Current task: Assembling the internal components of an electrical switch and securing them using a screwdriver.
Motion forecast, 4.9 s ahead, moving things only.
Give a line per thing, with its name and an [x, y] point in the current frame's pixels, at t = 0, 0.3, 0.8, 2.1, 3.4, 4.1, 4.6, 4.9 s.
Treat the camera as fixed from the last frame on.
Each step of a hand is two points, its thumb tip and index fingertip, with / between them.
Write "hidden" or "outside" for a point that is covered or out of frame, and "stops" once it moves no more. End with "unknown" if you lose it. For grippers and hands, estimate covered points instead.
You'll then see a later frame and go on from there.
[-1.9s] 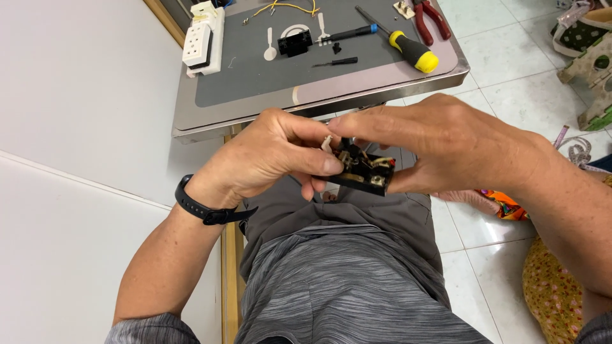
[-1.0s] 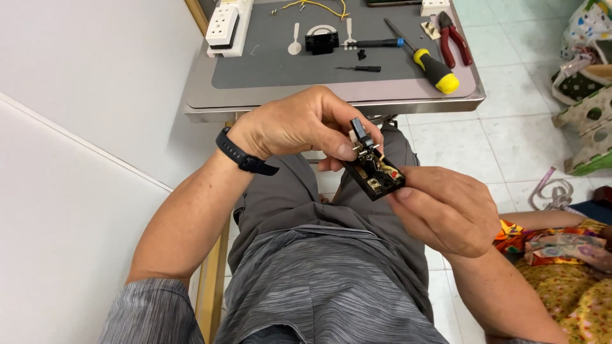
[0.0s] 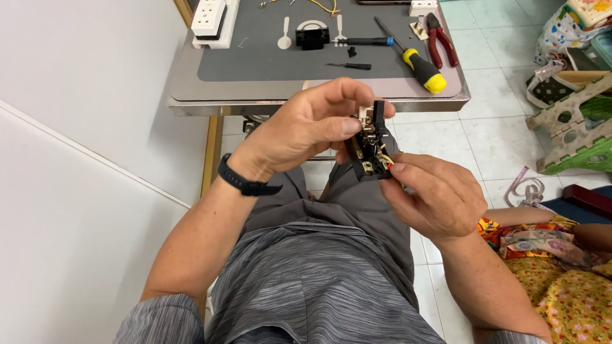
black switch base with brass contacts: [370, 156] [379, 163] [375, 174] [347, 173] [347, 173] [355, 182] [355, 155] [366, 159]
brass switch mechanism with black lever: [373, 126] [384, 135] [373, 144] [350, 146] [344, 146] [355, 162] [352, 138] [358, 144]
left hand: [358, 126]/[373, 105] [357, 179]/[374, 108] [347, 154]/[353, 143] [327, 153]/[351, 112] [333, 155]/[345, 122] [337, 174]/[351, 137] [343, 161]/[337, 116] [350, 158]/[349, 102]
right hand: [388, 165]/[397, 168] [412, 170]/[424, 170] [407, 167]/[422, 179] [363, 196]/[376, 178] [353, 195]/[358, 105] [375, 208]/[351, 120] [360, 178]/[380, 140] [365, 177]/[381, 144]

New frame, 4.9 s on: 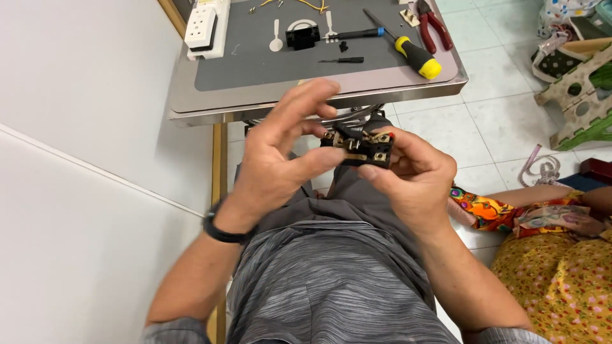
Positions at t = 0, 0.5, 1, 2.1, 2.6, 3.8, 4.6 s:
black switch base with brass contacts: [358, 150] [361, 160] [360, 172] [367, 170] [361, 176] [370, 181] [362, 157]
brass switch mechanism with black lever: [350, 137] [353, 140] [356, 141] [349, 143] [351, 150] [343, 153] [282, 85]
left hand: [338, 150]/[333, 95] [356, 136]/[360, 139] [351, 125]/[354, 120] [340, 127]/[344, 122] [342, 145]/[340, 134] [329, 138]/[329, 135] [273, 79]/[273, 78]
right hand: [360, 168]/[374, 134] [374, 171]/[364, 149] [379, 189]/[364, 151] [385, 185]/[370, 151] [373, 196]/[373, 154] [386, 201]/[382, 153] [375, 168]/[367, 145]

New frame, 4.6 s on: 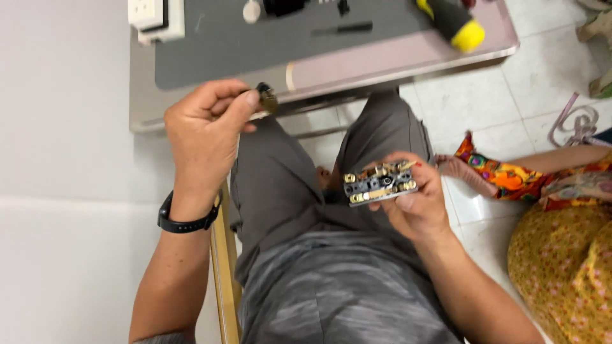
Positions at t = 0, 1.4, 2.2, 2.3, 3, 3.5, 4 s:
black switch base with brass contacts: [381, 183] [401, 25] [387, 20] [386, 20] [363, 7] [346, 5] [348, 8]
brass switch mechanism with black lever: [265, 98] [257, 14] stops
small black plastic piece: [343, 7] hidden [337, 3] [336, 3] outside outside outside
left hand: [252, 93]/[252, 89] [353, 1]/outside outside outside outside outside outside
right hand: [399, 203]/[385, 162] [410, 38]/[421, 12] [391, 34]/[404, 8] [390, 34]/[404, 6] [371, 21]/outside [353, 19]/outside [352, 22]/outside

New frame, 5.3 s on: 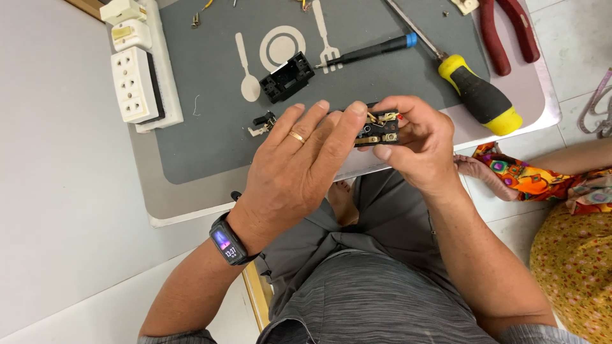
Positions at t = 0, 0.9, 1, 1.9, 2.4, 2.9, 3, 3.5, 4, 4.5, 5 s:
black switch base with brass contacts: [365, 128] [369, 126] [367, 125] [367, 125] [376, 111] [377, 111] [377, 113] [376, 116] [362, 121] [368, 148] [366, 148]
small black plastic piece: hidden [339, 131] [340, 133] [293, 132] [300, 142] [291, 139] [289, 142] [275, 148] [260, 154] [284, 154] [280, 156]
left hand: [343, 132]/[358, 111] [339, 141]/[339, 122] [345, 141]/[341, 127] [283, 139]/[286, 154] [301, 152]/[286, 148] [287, 149]/[286, 135] [285, 154]/[277, 135] [287, 142]/[285, 156] [254, 157]/[258, 145] [275, 156]/[280, 152] [251, 142]/[242, 120]
right hand: [373, 147]/[378, 109] [381, 141]/[380, 107] [380, 142]/[381, 105] [377, 142]/[385, 106] [386, 129]/[395, 95] [388, 129]/[397, 95] [388, 130]/[396, 96] [386, 133]/[393, 97] [370, 140]/[377, 105] [372, 163]/[376, 137] [373, 161]/[387, 134]

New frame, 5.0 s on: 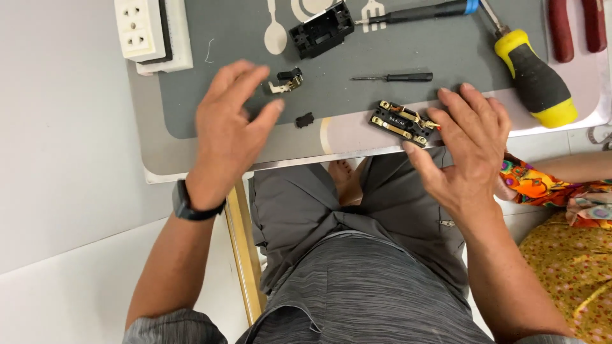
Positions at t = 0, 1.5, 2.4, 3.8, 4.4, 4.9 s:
brass switch mechanism with black lever: [287, 81] [259, 87] [284, 95] [273, 94] [252, 86] [246, 88]
small black plastic piece: [304, 120] [308, 108] hidden hidden [283, 92] [270, 100]
left hand: [274, 100]/[267, 74] [261, 117]/[270, 98] [266, 111]/[277, 94] [271, 109]/[281, 102] [259, 113]/[262, 102] [252, 112]/[259, 101]
right hand: [408, 139]/[429, 111] [307, 114]/[303, 104] [289, 104]/[280, 95] [299, 107]/[290, 95] [287, 114]/[284, 73] [267, 122]/[273, 77]

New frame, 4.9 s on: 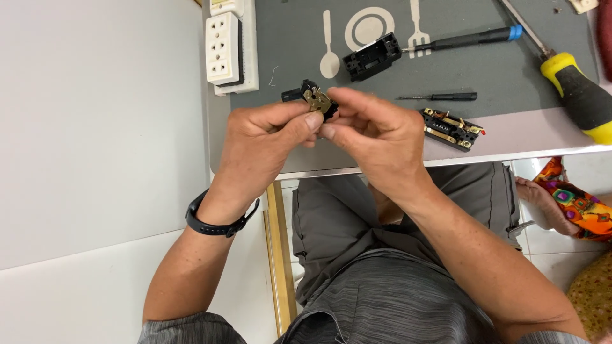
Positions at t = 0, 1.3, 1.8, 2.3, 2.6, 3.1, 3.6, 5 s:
brass switch mechanism with black lever: [314, 98] [314, 123] [318, 125] [321, 132] [322, 139] [325, 160] [330, 167] [338, 110]
small black plastic piece: [330, 110] [339, 130] [343, 139] [343, 132] [343, 140] [346, 153] [353, 157] [354, 113]
left hand: [318, 117]/[323, 109] [327, 137]/[334, 128] [322, 151]/[328, 143] [327, 147]/[337, 133] [326, 148]/[337, 135] [324, 166]/[329, 143] [333, 170]/[337, 141] [317, 145]/[328, 119]
right hand: [325, 129]/[334, 91] [333, 142]/[336, 109] [342, 139]/[345, 133] [348, 134]/[345, 115] [347, 148]/[349, 122] [341, 175]/[375, 113] [346, 181]/[385, 120] [365, 115]/[347, 102]

